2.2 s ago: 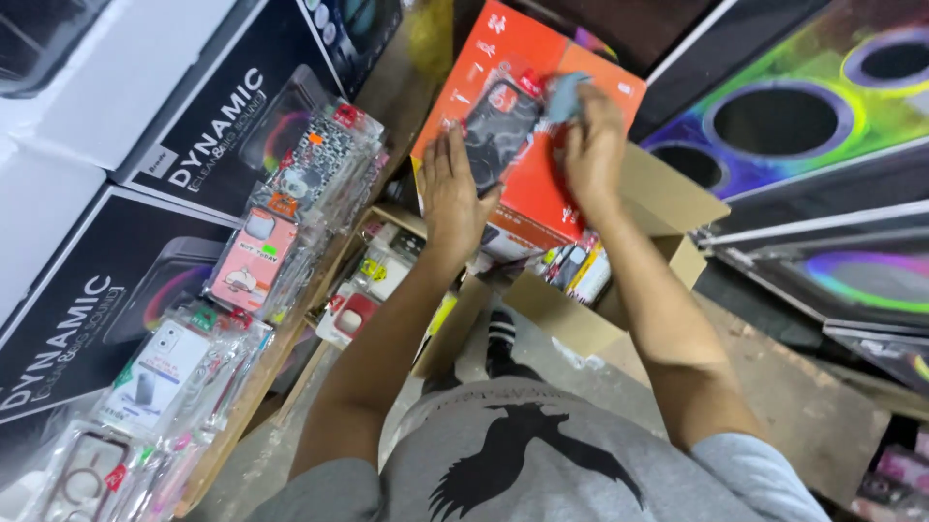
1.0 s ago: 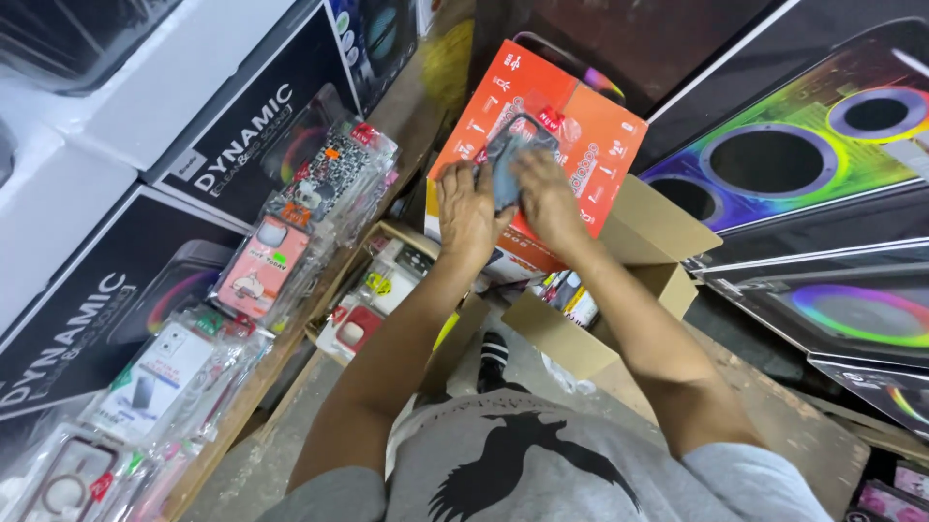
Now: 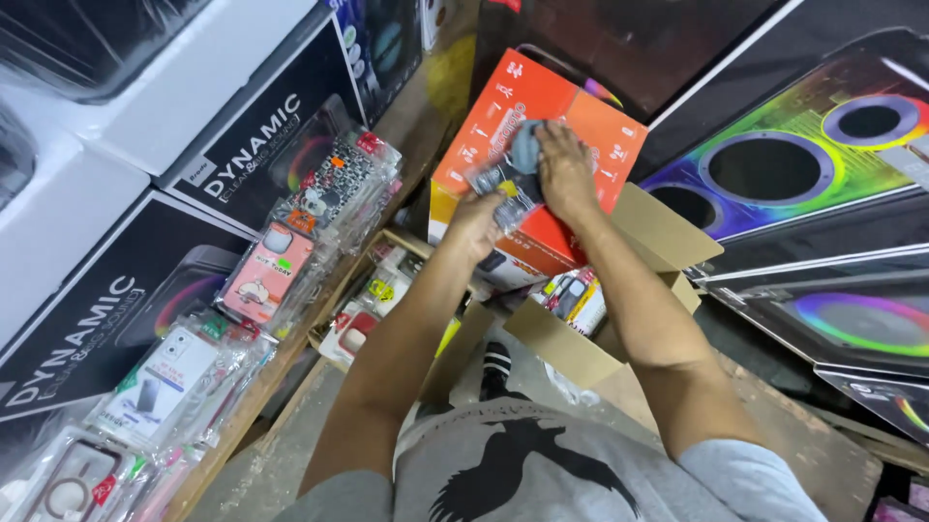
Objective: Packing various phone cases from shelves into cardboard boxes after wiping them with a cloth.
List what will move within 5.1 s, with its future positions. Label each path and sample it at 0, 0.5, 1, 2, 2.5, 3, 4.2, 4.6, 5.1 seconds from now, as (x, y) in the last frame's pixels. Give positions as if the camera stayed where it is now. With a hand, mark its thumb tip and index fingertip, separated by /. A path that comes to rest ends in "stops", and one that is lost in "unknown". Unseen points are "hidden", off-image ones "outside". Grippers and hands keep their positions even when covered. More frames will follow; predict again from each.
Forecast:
grey-blue wiping cloth: (525, 146) (565, 175) (565, 181) (566, 194) (566, 194) (566, 194) hidden hidden hidden
bagged dark wavy-patterned phone case: (508, 177) (514, 175) (585, 165) (623, 301) (616, 299) (526, 306) stops
white phone case pack with green tab: (163, 383) (163, 383) (163, 383) (163, 383) (163, 383) (163, 383) (163, 383) (120, 357) (212, 335)
stack of bagged clear phone cases: hidden hidden hidden hidden hidden hidden hidden (136, 384) (230, 358)
left hand: (502, 189)/(496, 187) (487, 187)/(487, 185) (559, 223)/(586, 174) (599, 312)/(601, 292) (609, 324)/(615, 306) (453, 324)/(452, 297) (54, 438)/outside (121, 425)/(47, 377) (203, 389)/(161, 342)
right hand: (542, 156)/(535, 130) (579, 188)/(571, 170) (650, 155)/(615, 140) (634, 328)/(643, 315) (647, 304)/(651, 290) (521, 278)/(510, 259) (176, 374)/(172, 371) (136, 384)/(138, 387) (232, 374)/(237, 366)

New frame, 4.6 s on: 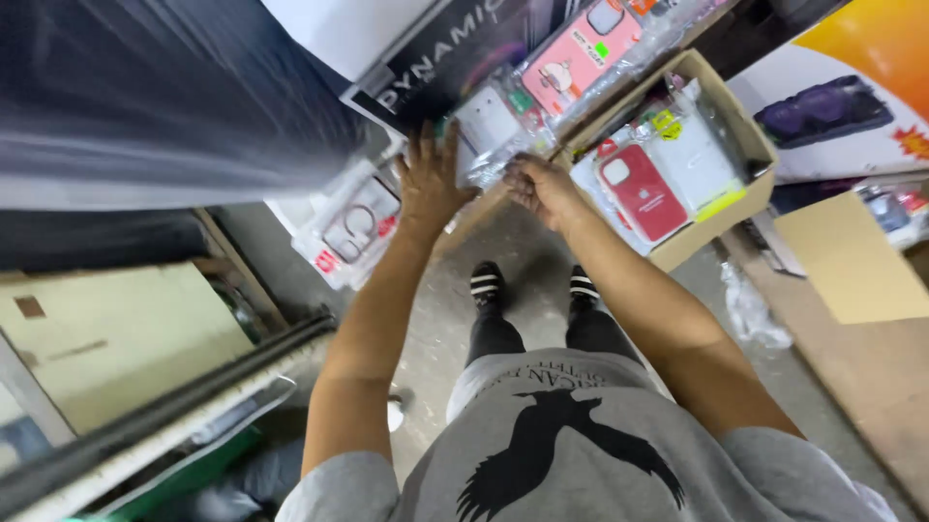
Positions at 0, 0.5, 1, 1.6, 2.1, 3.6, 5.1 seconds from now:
white phone case pack with green tab: (488, 123) (542, 137) (530, 144) (534, 155) (552, 151) outside outside
stack of bagged clear phone cases: (511, 154) (586, 160) (580, 163) (583, 168) (607, 166) hidden hidden
left hand: (473, 188)/(452, 115) (534, 185)/(523, 122) (529, 186)/(515, 130) (528, 195)/(513, 140) (547, 197)/(536, 137) outside outside
right hand: (517, 152)/(515, 156) (568, 180)/(564, 176) (562, 187)/(560, 182) (560, 179)/(561, 183) (582, 173)/(575, 172) outside outside

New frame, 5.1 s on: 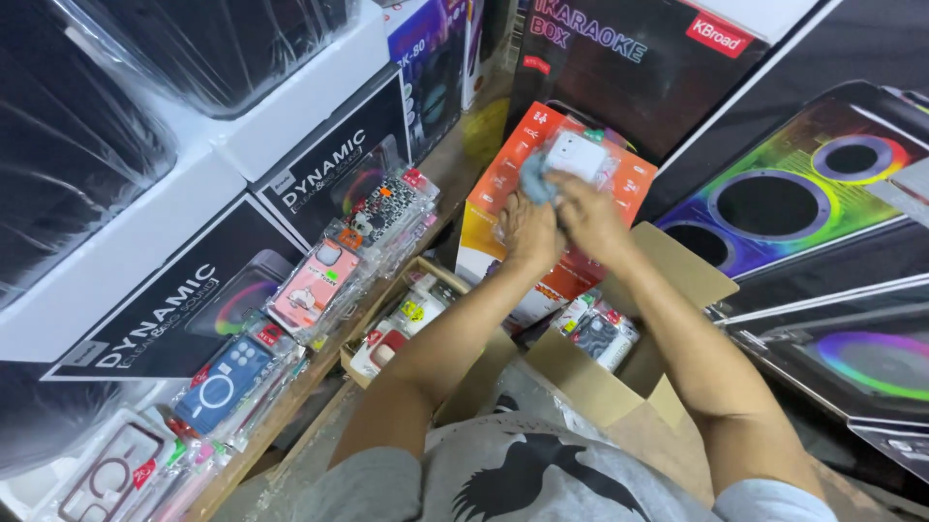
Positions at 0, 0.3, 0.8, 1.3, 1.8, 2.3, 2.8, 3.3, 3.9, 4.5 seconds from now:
grey-blue wiping cloth: (536, 177) (562, 140) (563, 148) (563, 150) (569, 184) (666, 170) (551, 180) (552, 167) (687, 111) (598, 156)
white phone case pack with green tab: (570, 165) (564, 195) (564, 198) (565, 200) (588, 184) (586, 159) (567, 203) (565, 203) (581, 193) (563, 208)
left hand: (568, 229)/(547, 193) (573, 241)/(531, 172) (570, 242)/(534, 174) (576, 241)/(542, 170) (579, 245)/(554, 181) (587, 201)/(571, 162) (566, 165)/(575, 183) (559, 174)/(575, 196) (566, 237)/(564, 192) (558, 258)/(556, 224)
right hand: (566, 192)/(560, 178) (576, 156)/(563, 134) (575, 169)/(564, 155) (580, 173)/(564, 159) (585, 205)/(569, 184) (679, 174)/(672, 147) (572, 196)/(553, 166) (574, 194)/(557, 166) (691, 140)/(694, 102) (616, 176)/(602, 173)

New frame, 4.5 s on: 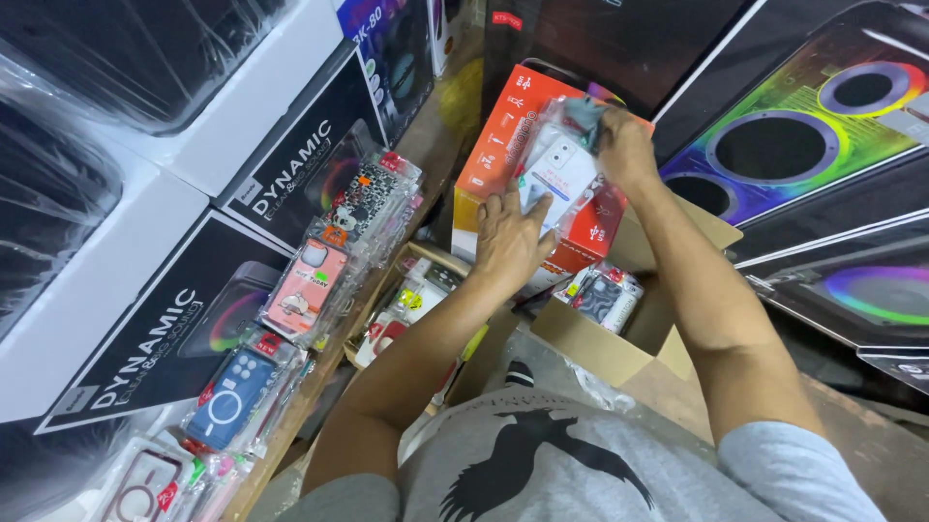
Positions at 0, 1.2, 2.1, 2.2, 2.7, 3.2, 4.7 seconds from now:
grey-blue wiping cloth: (584, 119) (633, 205) (633, 205) (633, 205) (633, 205) (636, 157) (670, 127)
white phone case pack with green tab: (556, 177) (730, 241) (637, 321) (627, 322) stops
bagged clear phone case with magnetic ring: hidden (574, 189) (574, 189) (574, 189) (574, 189) (572, 177) (581, 168)
left hand: (553, 233)/(547, 198) (748, 315)/(739, 247) (630, 336)/(630, 317) (630, 330)/(629, 312) (654, 257)/(670, 226) (571, 234)/(535, 169) (559, 179)/(573, 185)
right hand: (605, 138)/(590, 136) (767, 282)/(771, 253) (690, 349)/(709, 338) (694, 350)/(710, 335) (665, 221)/(672, 194) (634, 187)/(630, 165) (683, 147)/(667, 112)

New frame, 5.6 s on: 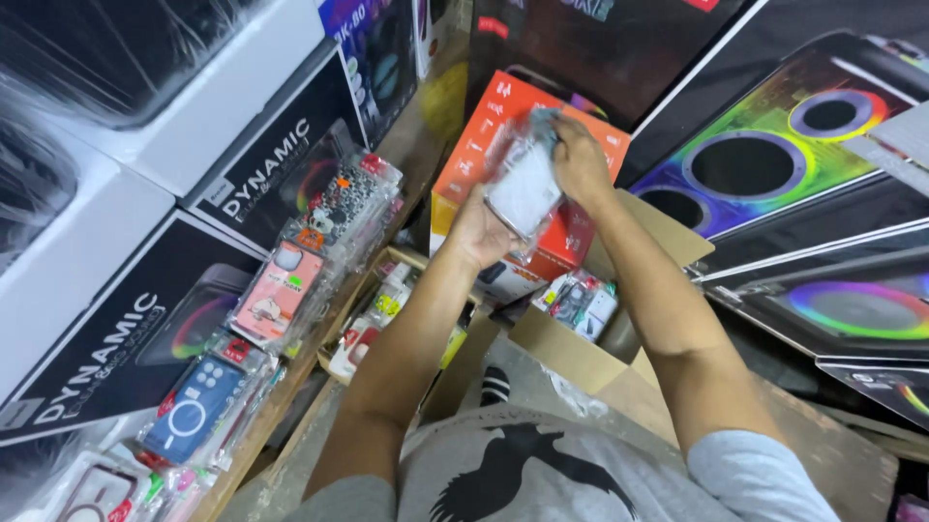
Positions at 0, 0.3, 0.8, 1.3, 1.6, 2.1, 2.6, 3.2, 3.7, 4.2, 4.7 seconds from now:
grey-blue wiping cloth: (543, 128) (585, 143) (588, 191) (588, 191) (588, 191) (588, 191) (579, 173) (517, 155) (512, 156) (604, 149) (629, 165)
bagged clear phone case with magnetic ring: (525, 186) (530, 177) (596, 170) (670, 273) (628, 285) (581, 252) hidden hidden hidden hidden hidden
bagged frosted white phone case with red labels: hidden hidden (541, 155) (541, 155) (541, 155) (541, 155) (541, 155) (545, 136) (550, 140) (551, 141) (565, 119)
left hand: (491, 168)/(523, 180) (486, 167)/(523, 175) (575, 209)/(584, 173) (633, 290)/(636, 260) (599, 293)/(608, 272) (587, 298)/(588, 273) (563, 207)/(559, 166) (528, 216)/(502, 156) (537, 216)/(517, 175) (565, 187)/(526, 151) (567, 152)/(555, 118)
right hand: (561, 145)/(542, 122) (593, 166)/(588, 141) (672, 180)/(638, 157) (698, 277)/(690, 273) (644, 300)/(647, 287) (606, 293)/(620, 277) (586, 179)/(594, 159) (522, 181)/(508, 162) (532, 172)/(515, 148) (616, 141)/(609, 125) (649, 153)/(648, 134)

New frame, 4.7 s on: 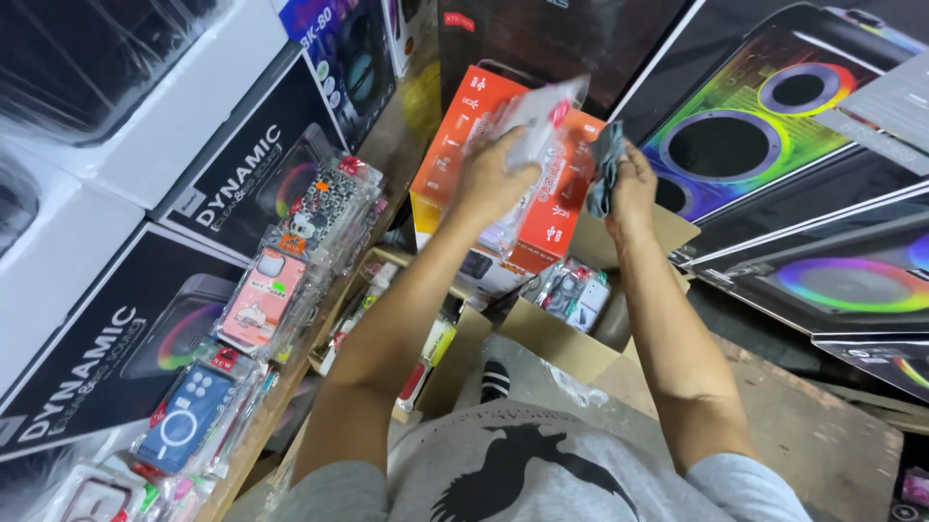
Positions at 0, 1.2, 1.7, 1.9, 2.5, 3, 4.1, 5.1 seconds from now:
grey-blue wiping cloth: (605, 167) (513, 114) (511, 181) (541, 159) (560, 145) (490, 130) (570, 175) (570, 175)
bagged frosted white phone case with red labels: (534, 128) (493, 175) (507, 164) (511, 151) (501, 171) (494, 187) (642, 274) (577, 291)
left hand: (537, 163)/(524, 127) (471, 165)/(497, 178) (477, 158)/(500, 171) (465, 135)/(511, 159) (485, 186)/(485, 175) (475, 194)/(480, 180) (610, 283)/(611, 259) (576, 259)/(597, 226)
right hand: (622, 156)/(621, 137) (518, 143)/(512, 135) (522, 214)/(509, 181) (524, 179)/(526, 162) (554, 151)/(560, 142) (499, 142)/(504, 146) (654, 299)/(658, 287) (605, 196)/(607, 170)

